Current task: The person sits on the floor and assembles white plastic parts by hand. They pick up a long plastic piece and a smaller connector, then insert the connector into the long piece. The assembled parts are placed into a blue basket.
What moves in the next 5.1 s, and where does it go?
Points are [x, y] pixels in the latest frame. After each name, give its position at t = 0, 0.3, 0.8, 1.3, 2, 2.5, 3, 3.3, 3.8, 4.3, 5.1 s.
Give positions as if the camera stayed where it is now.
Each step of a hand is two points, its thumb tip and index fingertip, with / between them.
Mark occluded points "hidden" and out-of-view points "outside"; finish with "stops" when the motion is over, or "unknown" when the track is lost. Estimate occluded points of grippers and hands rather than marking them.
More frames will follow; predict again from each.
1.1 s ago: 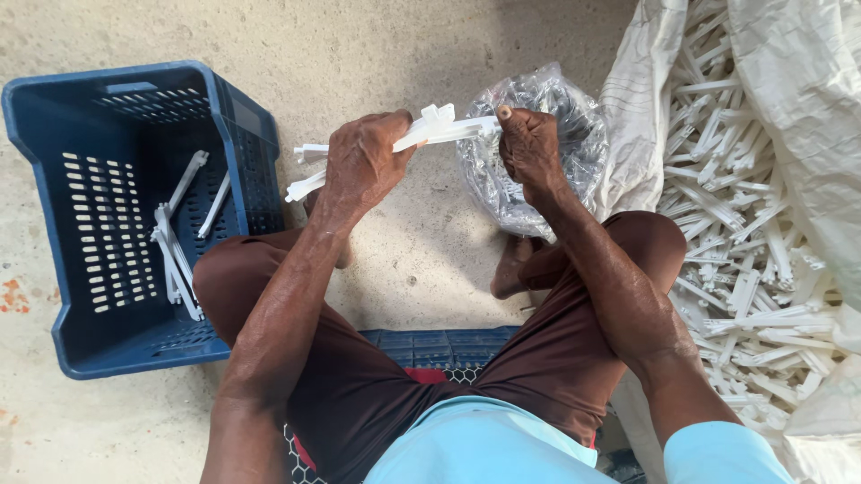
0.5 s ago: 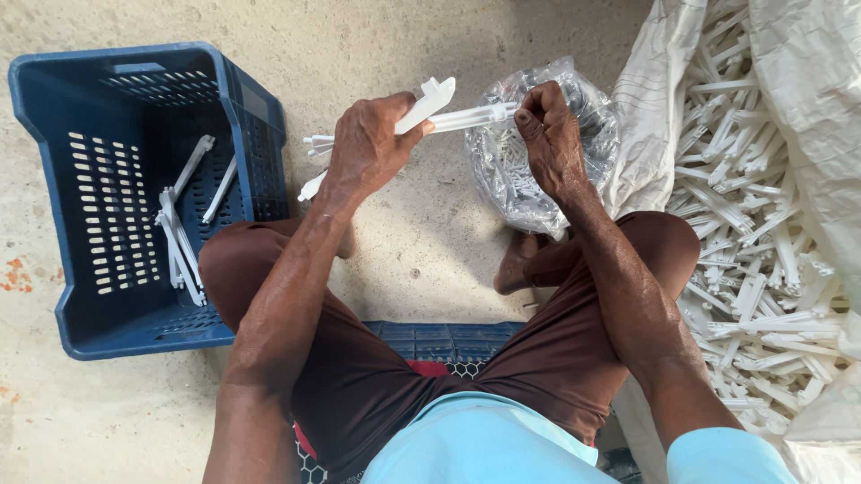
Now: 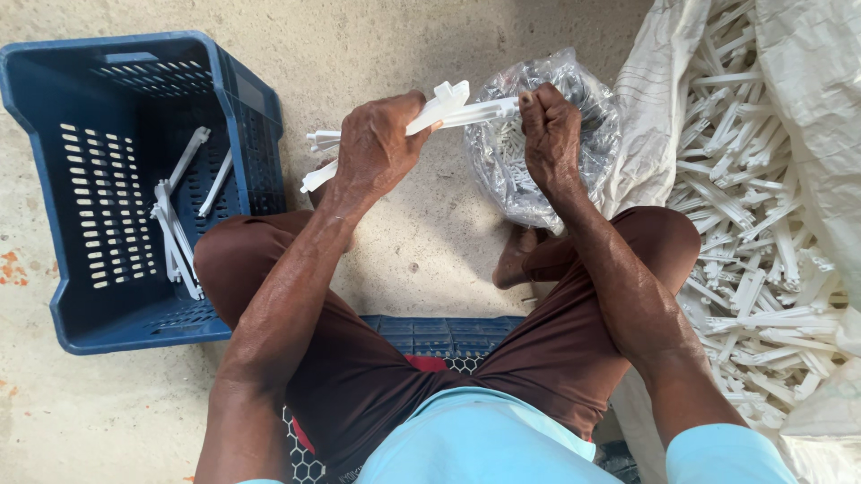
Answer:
long white plastic piece: [414, 122] [417, 119] [396, 106] [87, 111] [214, 196] stops
long white plastic piece: [385, 138] [390, 140] [364, 126] [47, 145] [414, 126] [408, 124] [404, 127] [406, 131] stops
small white plastic connector: hidden hidden hidden hidden [528, 98] [507, 103] [507, 109] [503, 113] [503, 113] [500, 116] [507, 115]
left hand: [436, 123]/[428, 115] [438, 124]/[425, 120] [403, 107]/[395, 103] [74, 71]/[37, 65] [460, 124]/[453, 97] [463, 128]/[456, 110] [465, 137]/[456, 116] [467, 140]/[459, 120] stops
right hand: [523, 93]/[530, 123] [528, 90]/[530, 126] [520, 94]/[521, 123] [534, 99]/[537, 100] [545, 85]/[546, 91] [522, 101]/[523, 96] [514, 108]/[518, 103] [514, 99]/[517, 120] [516, 103]/[519, 117] [513, 104]/[514, 129] [524, 101]/[521, 127]

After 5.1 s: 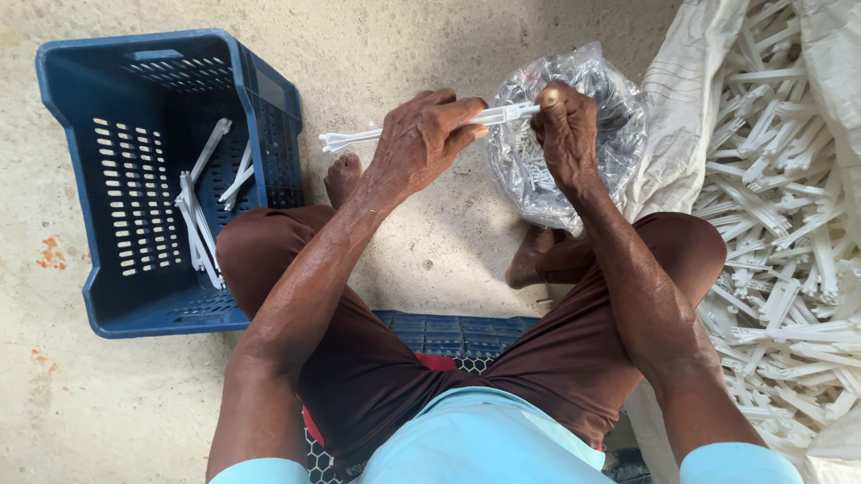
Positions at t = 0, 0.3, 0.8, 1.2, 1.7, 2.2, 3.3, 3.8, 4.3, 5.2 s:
long white plastic piece: [426, 126] [424, 126] [423, 127] [421, 127] [418, 127] [416, 127] [414, 127] [413, 128] [411, 128] [385, 107]
small white plastic connector: [529, 109] [523, 109] [522, 110] [522, 111] [522, 113] [517, 112] [513, 118] [513, 115] [509, 114] [492, 77]
left hand: [485, 136]/[479, 119] [484, 135]/[477, 120] [482, 136]/[475, 119] [481, 137]/[475, 121] [477, 137]/[473, 120] [477, 137]/[474, 120] [477, 140]/[473, 121] [476, 139]/[473, 119] [475, 139]/[473, 118] [443, 104]/[431, 86]
right hand: [546, 94]/[543, 121] [536, 100]/[540, 116] [535, 102]/[539, 119] [537, 101]/[538, 121] [536, 100]/[535, 125] [531, 106]/[534, 127] [523, 109]/[531, 129] [522, 107]/[530, 124] [521, 107]/[532, 124] [553, 90]/[545, 119]

